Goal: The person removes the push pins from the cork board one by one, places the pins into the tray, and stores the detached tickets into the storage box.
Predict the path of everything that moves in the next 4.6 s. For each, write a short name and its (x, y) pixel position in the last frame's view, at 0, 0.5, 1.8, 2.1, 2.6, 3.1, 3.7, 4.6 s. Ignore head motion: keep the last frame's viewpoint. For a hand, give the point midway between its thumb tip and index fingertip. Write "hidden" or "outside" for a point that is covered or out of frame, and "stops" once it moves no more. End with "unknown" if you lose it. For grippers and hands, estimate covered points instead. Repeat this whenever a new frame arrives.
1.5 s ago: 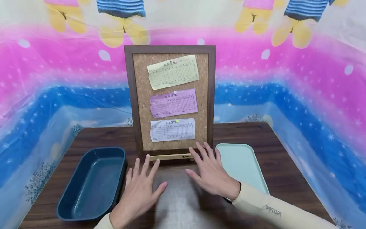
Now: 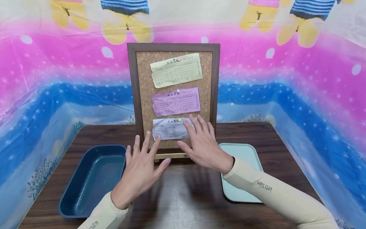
right hand: (178, 129) (179, 124) (182, 112) (181, 110) (178, 106) (179, 102) (180, 92) (177, 83)

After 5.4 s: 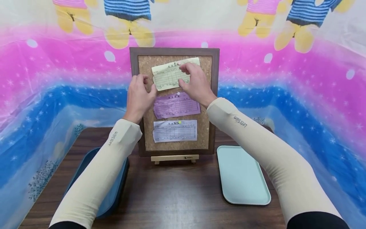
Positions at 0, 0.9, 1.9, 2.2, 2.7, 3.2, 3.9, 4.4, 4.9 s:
pale yellow paper ticket: (177, 74) (177, 74) (176, 74) (175, 74) (175, 74) (175, 73) (171, 72) (163, 72) (150, 74)
left hand: (150, 82) (151, 78) (151, 73) (151, 72) (151, 72) (151, 71) (145, 69) (136, 69) (123, 72)
right hand: (176, 76) (177, 66) (175, 66) (175, 66) (176, 67) (176, 68) (183, 66) (191, 64) (198, 66)

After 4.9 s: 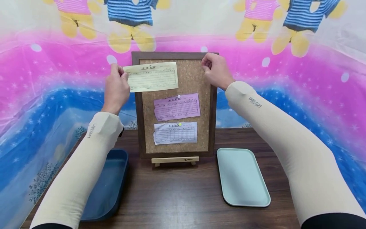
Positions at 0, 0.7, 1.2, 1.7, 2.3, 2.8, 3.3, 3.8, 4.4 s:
pale yellow paper ticket: (152, 77) (138, 78) (126, 82) (112, 84) (93, 91) (88, 100) (91, 116) (93, 130) (96, 141)
left hand: (126, 75) (111, 77) (100, 80) (84, 85) (64, 92) (60, 100) (68, 112) (71, 125) (75, 135)
right hand: (198, 69) (213, 74) (217, 80) (221, 85) (222, 93) (222, 100) (224, 110) (223, 119) (223, 123)

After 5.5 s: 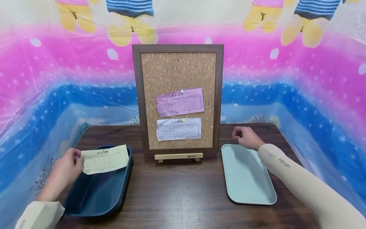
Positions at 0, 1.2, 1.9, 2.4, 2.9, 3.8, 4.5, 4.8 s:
pale yellow paper ticket: (105, 160) (108, 170) (109, 176) (108, 183) stops
left hand: (83, 154) (95, 177) (100, 192) (101, 189) (113, 169) (120, 147) (129, 133) (133, 129)
right hand: (229, 137) (226, 149) (225, 150) (225, 146) (225, 139) (219, 133) (214, 126) (209, 127)

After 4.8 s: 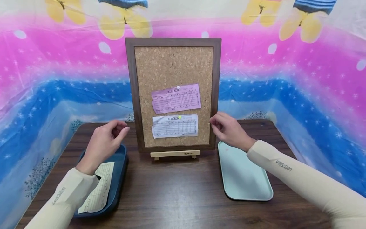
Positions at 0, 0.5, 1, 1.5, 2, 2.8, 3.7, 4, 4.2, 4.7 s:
left hand: (128, 128) (135, 120) (144, 114) (150, 110) (150, 104) stops
right hand: (206, 125) (199, 119) (191, 113) (185, 110) (182, 102) (177, 91) (175, 90) (175, 91) stops

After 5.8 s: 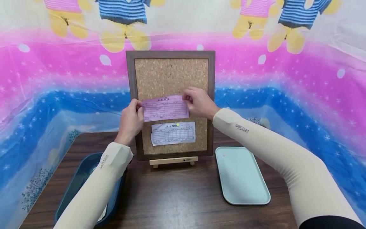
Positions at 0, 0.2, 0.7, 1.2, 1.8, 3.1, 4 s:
purple paper ticket: (165, 108) (162, 109) (156, 109) (148, 110) (135, 114) (100, 138) (95, 161)
left hand: (141, 107) (139, 107) (132, 107) (125, 109) (110, 113) (74, 137) (72, 156)
right hand: (182, 102) (185, 102) (192, 102) (197, 105) (199, 105) (213, 120) (217, 128)

